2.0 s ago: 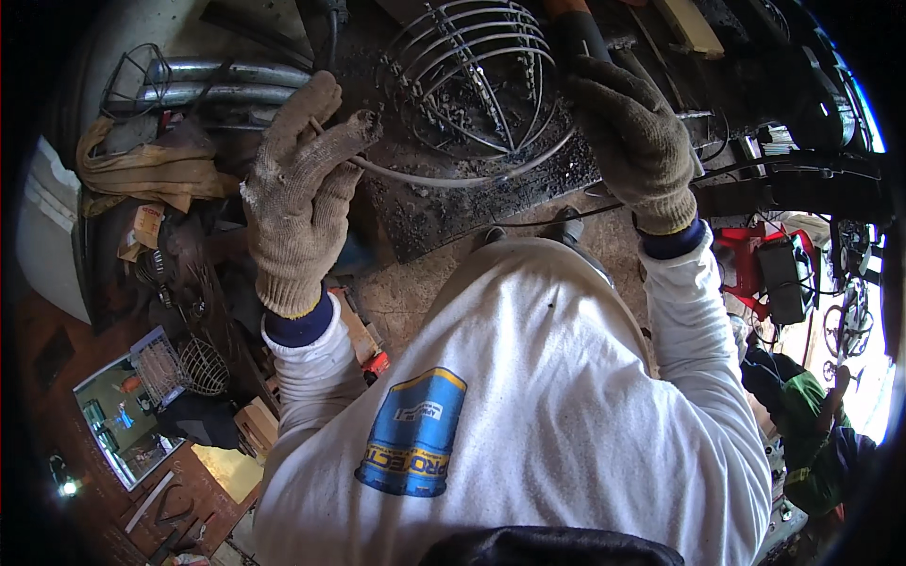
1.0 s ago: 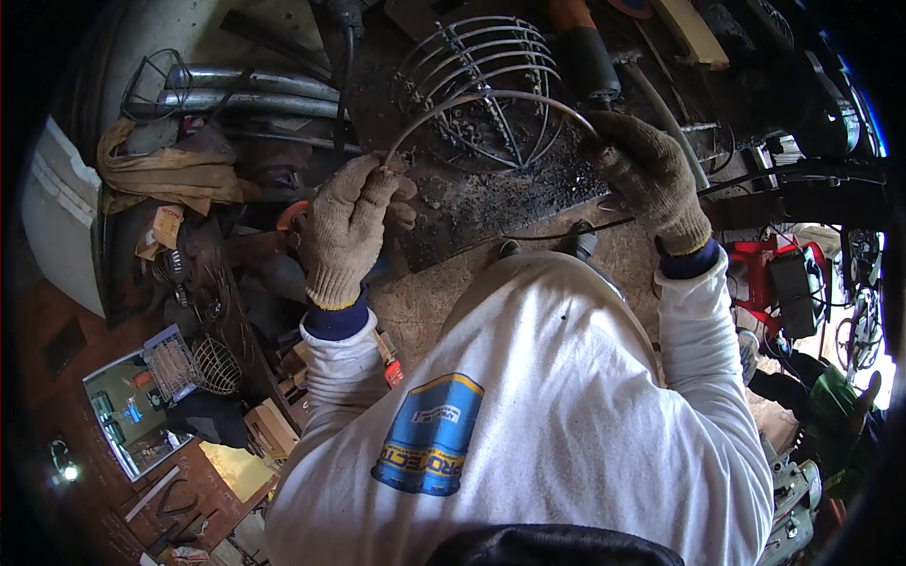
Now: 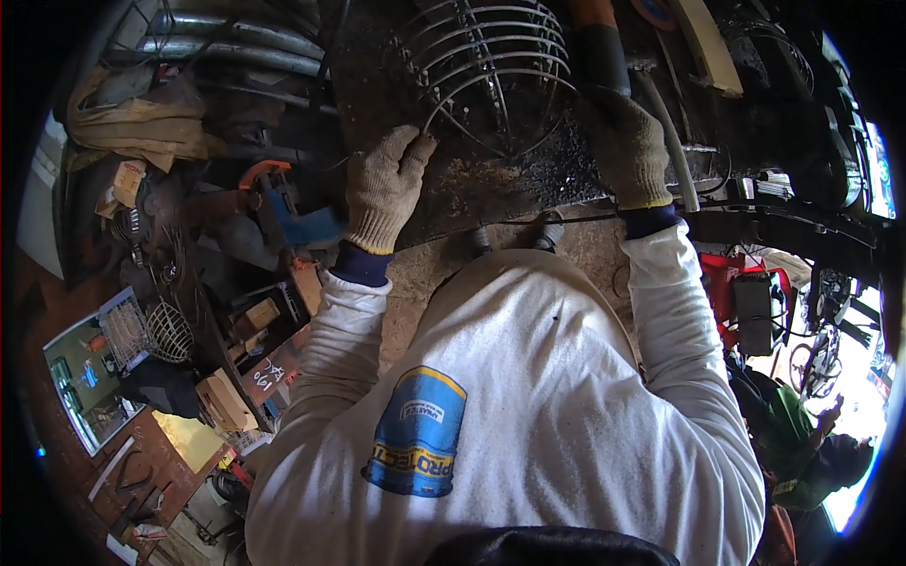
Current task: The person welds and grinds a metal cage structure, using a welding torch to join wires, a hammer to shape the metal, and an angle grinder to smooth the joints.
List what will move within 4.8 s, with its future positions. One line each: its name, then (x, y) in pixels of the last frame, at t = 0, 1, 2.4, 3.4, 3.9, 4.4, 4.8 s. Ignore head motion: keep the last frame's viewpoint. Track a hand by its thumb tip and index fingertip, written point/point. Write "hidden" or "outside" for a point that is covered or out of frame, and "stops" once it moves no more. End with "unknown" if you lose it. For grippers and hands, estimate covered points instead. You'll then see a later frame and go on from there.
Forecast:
curved metal rod: (495, 72) (491, 79) (498, 168) (480, 178) (464, 175) (469, 181) (460, 180)
left hand: (429, 144)/(414, 134) (422, 141)/(407, 134) (382, 142)/(376, 112) (333, 163)/(322, 129) (323, 193)/(317, 174) (330, 213)/(326, 199) (311, 217)/(304, 200)
right hand: (579, 103)/(588, 91) (574, 99)/(580, 90) (577, 119)/(569, 93) (557, 141)/(554, 120) (619, 65)/(619, 33) (599, 18)/(620, 9) (607, 9)/(611, 8)

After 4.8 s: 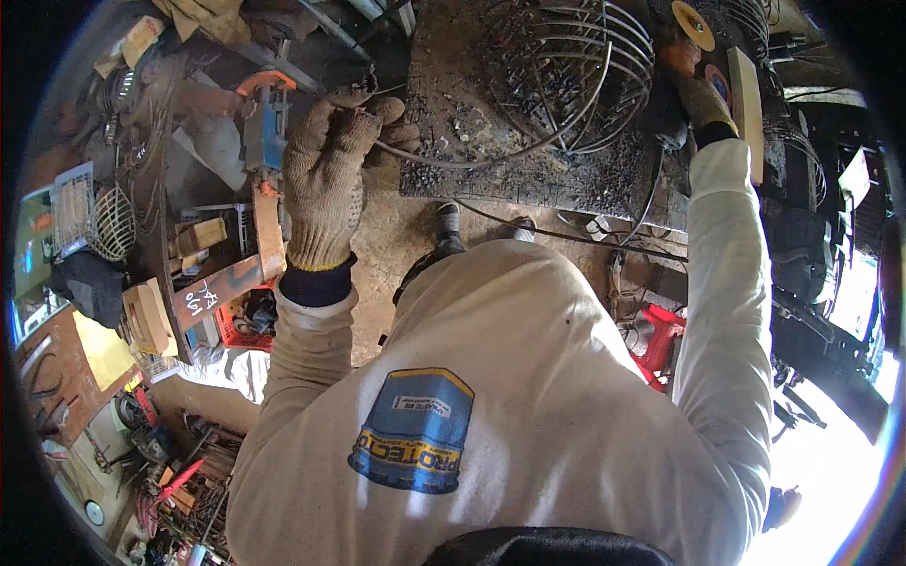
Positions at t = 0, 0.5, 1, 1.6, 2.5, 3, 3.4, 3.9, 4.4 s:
curved metal rod: (527, 150) (533, 144) (540, 171) (549, 160) (557, 142) (557, 142) (557, 142) (541, 127) (574, 152)
orange and black angle grinder: (675, 71) (665, 68) (749, 124) (694, 315) (669, 344) (670, 361) (672, 359) (636, 347) (582, 358)
left hand: (365, 119)/(364, 98) (351, 109)/(355, 85) (403, 134)/(407, 118) (435, 126)/(423, 96) (599, 401)/(627, 354) (602, 401)/(632, 362) (597, 417)/(631, 384) (426, 132)/(441, 117) (478, 151)/(498, 135)
right hand: (677, 67)/(678, 68) (673, 60)/(661, 56) (748, 137)/(724, 122) (674, 330)/(689, 299) (677, 374)/(691, 331) (688, 393)/(690, 348) (671, 386)/(681, 329) (621, 358)/(644, 326) (562, 365)/(592, 335)

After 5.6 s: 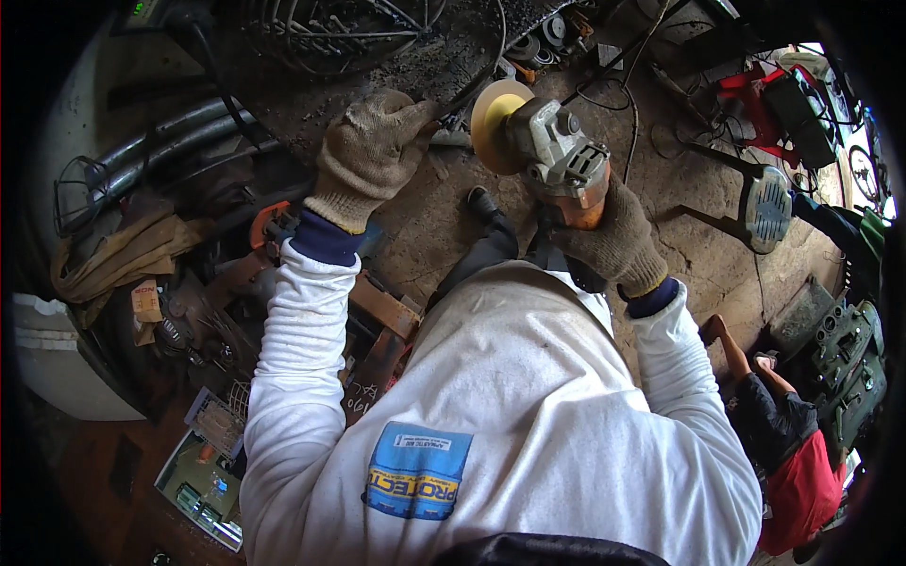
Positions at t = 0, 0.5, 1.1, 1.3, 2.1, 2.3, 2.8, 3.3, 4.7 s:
orange and black angle grinder: (569, 177) (559, 168) (558, 169) (557, 168) (558, 166) (558, 166) (565, 170) (556, 169) (549, 163)
left hand: (420, 127)/(437, 106) (420, 128)/(433, 106) (406, 136)/(432, 105) (410, 141)/(429, 107) (419, 134)/(435, 111) (417, 136)/(433, 112) (411, 143)/(436, 108) (415, 139)/(437, 108) (420, 134)/(427, 118)
right hand: (549, 239)/(569, 173) (542, 236)/(564, 170) (542, 236)/(559, 167) (539, 238)/(556, 167) (539, 237)/(560, 159) (541, 238)/(559, 165) (548, 234)/(566, 170) (535, 236)/(556, 162) (530, 226)/(550, 151)

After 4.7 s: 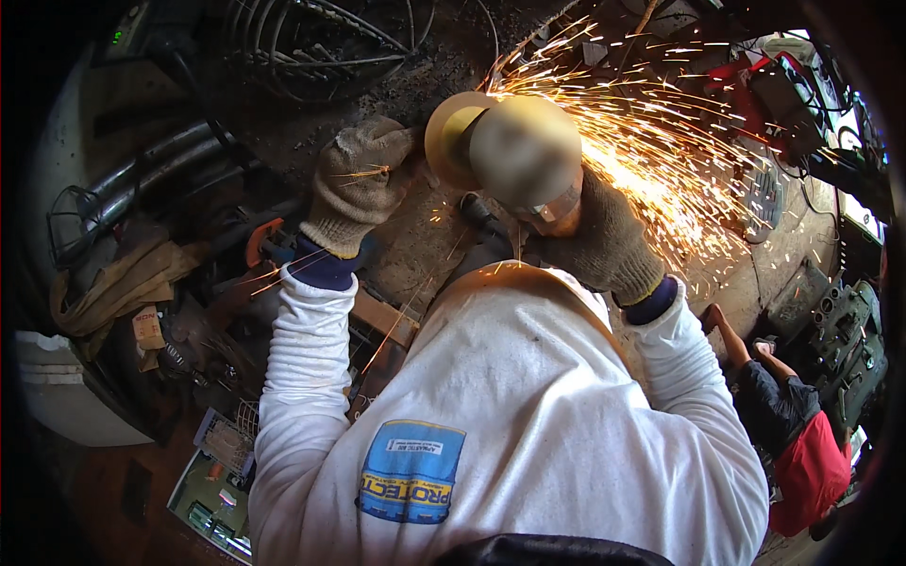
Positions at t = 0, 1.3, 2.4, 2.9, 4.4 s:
orange and black angle grinder: (541, 181) (544, 191) (546, 187) (557, 164) (551, 172)
left hand: (411, 157)/(417, 141) (397, 164)/(421, 133) (393, 165)/(420, 132) (398, 160)/(418, 136) (403, 150)/(413, 137)
right hand: (524, 245)/(542, 168) (531, 257)/(547, 174) (535, 251)/(549, 174) (535, 229)/(553, 165) (532, 236)/(550, 167)

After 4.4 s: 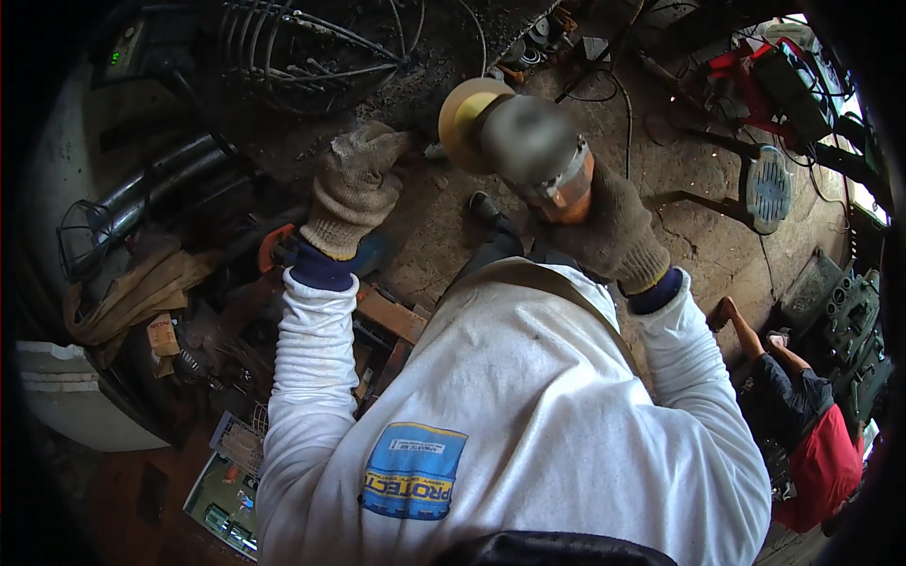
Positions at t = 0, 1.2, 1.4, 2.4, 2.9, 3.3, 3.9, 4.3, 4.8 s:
orange and black angle grinder: (551, 170) (547, 182) (549, 176) (545, 185) (546, 184) (543, 181) (560, 171) (545, 180) (565, 159)

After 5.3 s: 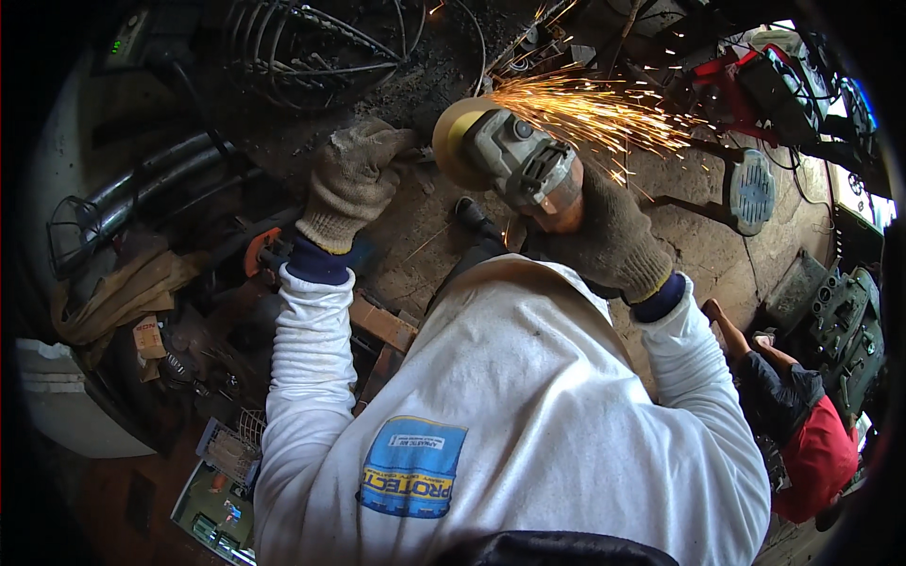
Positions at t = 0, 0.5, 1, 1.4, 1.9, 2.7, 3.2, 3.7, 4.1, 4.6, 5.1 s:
orange and black angle grinder: (541, 178) (545, 169) (544, 173) (570, 182) (543, 176) (526, 182) (536, 175) (521, 165) stops
left hand: (394, 159)/(413, 134) (391, 163)/(410, 135) (406, 152)/(417, 136) (390, 150)/(407, 125) (388, 150)/(390, 132) (382, 158)/(395, 137) (368, 149)/(385, 124) (370, 147)/(382, 129) (364, 154)/(387, 123) stops
right hand: (529, 242)/(543, 167) (531, 240)/(544, 169) (528, 235)/(547, 165) (553, 246)/(567, 186) (534, 237)/(547, 174) (526, 248)/(530, 178) (529, 245)/(539, 176) (518, 235)/(525, 161) (520, 235)/(530, 154) stops

